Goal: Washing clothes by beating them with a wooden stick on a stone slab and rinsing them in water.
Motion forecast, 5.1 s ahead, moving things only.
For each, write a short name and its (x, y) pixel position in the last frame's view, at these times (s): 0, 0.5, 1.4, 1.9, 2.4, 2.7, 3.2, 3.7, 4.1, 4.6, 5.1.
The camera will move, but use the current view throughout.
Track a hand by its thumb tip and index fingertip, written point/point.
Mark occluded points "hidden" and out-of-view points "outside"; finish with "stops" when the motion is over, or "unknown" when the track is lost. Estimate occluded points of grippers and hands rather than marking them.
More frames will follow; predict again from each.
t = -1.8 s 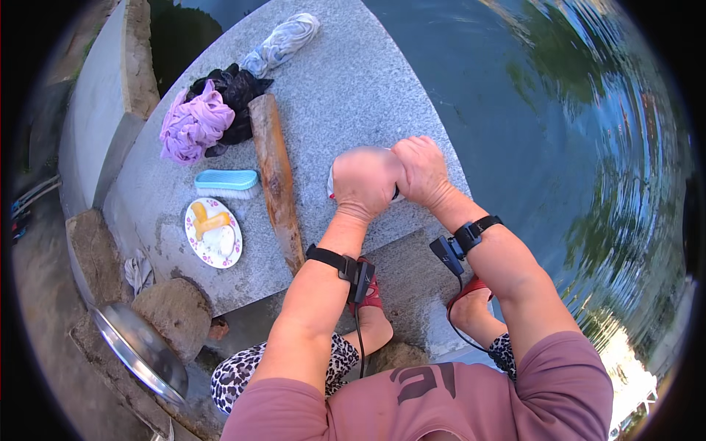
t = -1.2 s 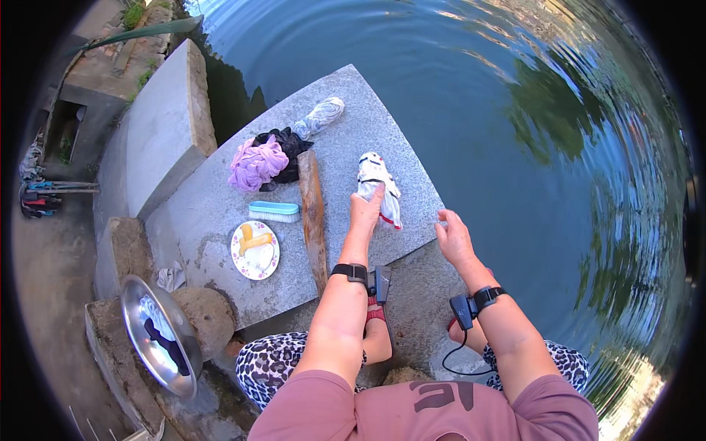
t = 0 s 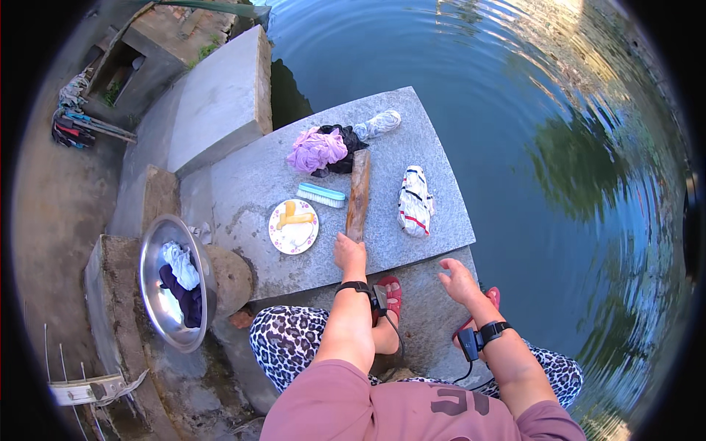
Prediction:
wooden beating stick: (357, 209) (411, 213) (428, 224) (472, 100) (434, 211) (486, 91) (435, 201) (536, 186) (510, 83) (441, 200) (554, 187)
white garment with red and navy stripes: (415, 202) (415, 202) (415, 202) (418, 185) (411, 203) (410, 201) (407, 205) (416, 198) (411, 199) (407, 198) (414, 195)
left hand: (363, 243)/(343, 237) (429, 227)/(427, 229) (400, 219)/(390, 213) (436, 198)/(430, 196) (418, 223)/(400, 225) (413, 223)/(395, 226) (416, 227)/(400, 225) (420, 223)/(404, 222) (415, 228)/(398, 226) (410, 223)/(393, 217) (416, 220)/(400, 216)
right hand: (439, 275)/(442, 263) (422, 288)/(439, 250) (437, 277)/(450, 261) (478, 211)/(486, 192) (444, 268)/(458, 258) (475, 180)/(477, 174) (446, 259)/(455, 259) (448, 232)/(464, 218) (511, 153)/(495, 154) (449, 262)/(460, 261) (449, 220)/(460, 206)

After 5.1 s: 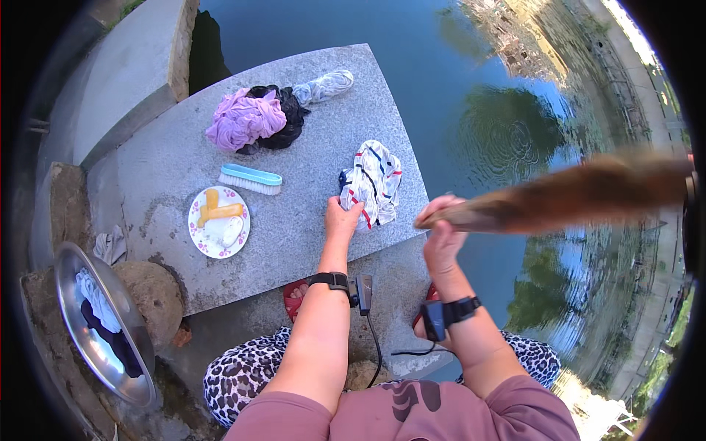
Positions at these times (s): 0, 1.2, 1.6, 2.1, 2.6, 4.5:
wooden beating stick: (557, 200) (572, 92) (385, 182) (638, 214) (516, 102) (384, 172)
left hand: (362, 204)/(341, 198) (398, 220)/(389, 196) (353, 190)/(345, 178) (373, 202)/(355, 199) (370, 201)/(359, 198) (359, 188)/(344, 185)
right hand: (430, 223)/(438, 202) (547, 179)/(514, 162) (397, 247)/(409, 244) (649, 276)/(618, 164) (508, 183)/(482, 181) (398, 240)/(410, 237)

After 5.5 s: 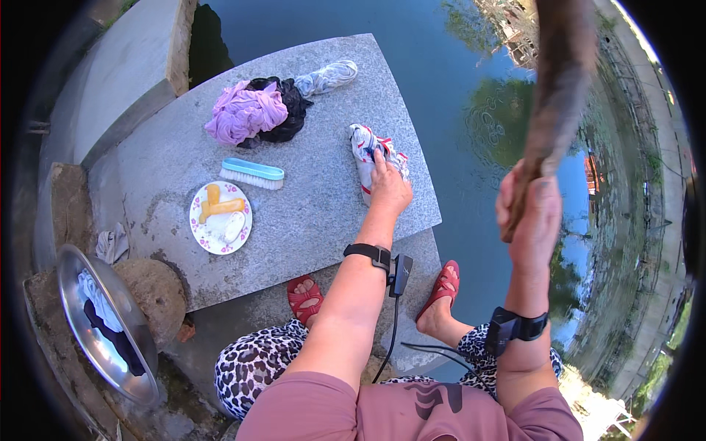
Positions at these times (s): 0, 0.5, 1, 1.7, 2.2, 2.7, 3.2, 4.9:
wooden beating stick: (557, 99) (389, 162) (441, 159) (680, 190) (444, 115) (393, 182) (676, 197) (668, 267)
white garment with red and navy stripes: (376, 160) (386, 165) (386, 165) (388, 168) (389, 168) (374, 171) (375, 163) (387, 164)
left hand: (409, 181)/(387, 161) (338, 201)/(339, 198) (337, 206)/(339, 202) (365, 176)/(358, 173) (374, 174)/(359, 171) (367, 175)/(350, 171) (389, 179)/(374, 160) unknown
right hand: (536, 184)/(516, 179) (401, 232)/(414, 230) unknown

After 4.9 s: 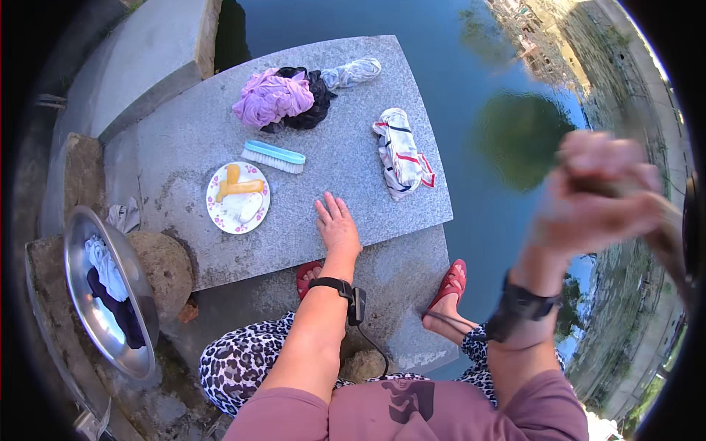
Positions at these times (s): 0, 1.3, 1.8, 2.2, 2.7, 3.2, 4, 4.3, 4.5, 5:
wooden beating stick: (667, 243) hidden (409, 162) (409, 165) (408, 170) (339, 184) (330, 160) stops
white garment with red and navy stripes: (402, 153) (402, 153) (402, 153) (402, 153) (402, 153) (402, 153) (407, 186) (412, 189) (414, 194) (407, 202)
right hand: (581, 203)/(580, 180) (658, 152)/(632, 142) (416, 236)/(426, 233) unknown

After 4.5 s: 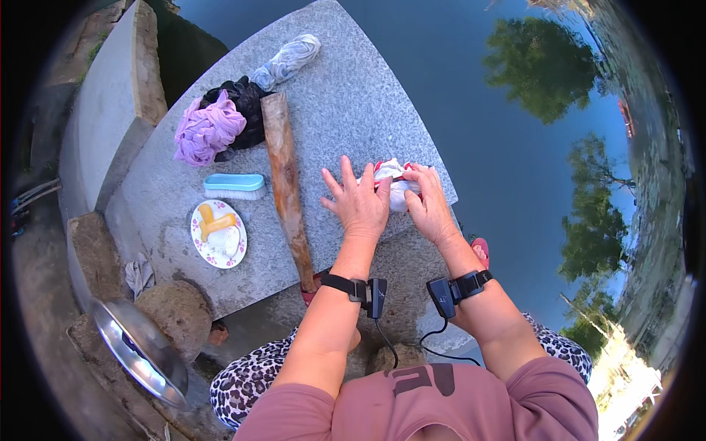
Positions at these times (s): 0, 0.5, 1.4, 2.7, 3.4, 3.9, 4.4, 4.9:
white garment with red and navy stripes: (395, 184) (387, 199) (385, 181) (462, 158) (483, 196) (483, 200) (477, 188) (487, 163)
left hand: (388, 178)/(368, 167) (405, 203)/(388, 205) (397, 183)/(390, 191) (364, 182)/(349, 162) (367, 182)/(347, 160) (366, 181)/(348, 159) (367, 181)/(351, 158) (373, 182)/(354, 158)
right hand: (402, 194)/(404, 174) (419, 187)/(408, 197) (398, 161)/(402, 182) (511, 156)/(503, 155) (490, 210)/(489, 207) (486, 204)/(487, 206) (505, 214)/(505, 216) (492, 114)/(491, 116)

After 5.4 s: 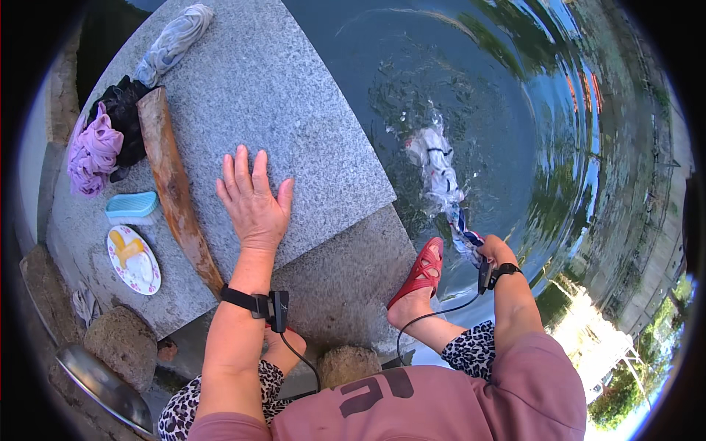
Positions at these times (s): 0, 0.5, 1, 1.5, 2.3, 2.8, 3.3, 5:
white garment with red and navy stripes: (442, 182) (411, 78) (418, 126) (398, 53) (402, 116) (407, 144) (487, 157) (288, 176)
left hand: (288, 179)/(261, 152) (284, 182)/(259, 154) (290, 181)/(264, 152) (289, 181)/(264, 152) (287, 181)/(265, 152) (291, 181)/(267, 152) (372, 181)/(346, 109) (301, 204)/(292, 202)
right hand: (475, 245)/(478, 244) outside (483, 220)/(482, 222) outside (432, 160)/(456, 131) (439, 203)/(441, 195) (541, 185)/(543, 138) (303, 204)/(307, 194)

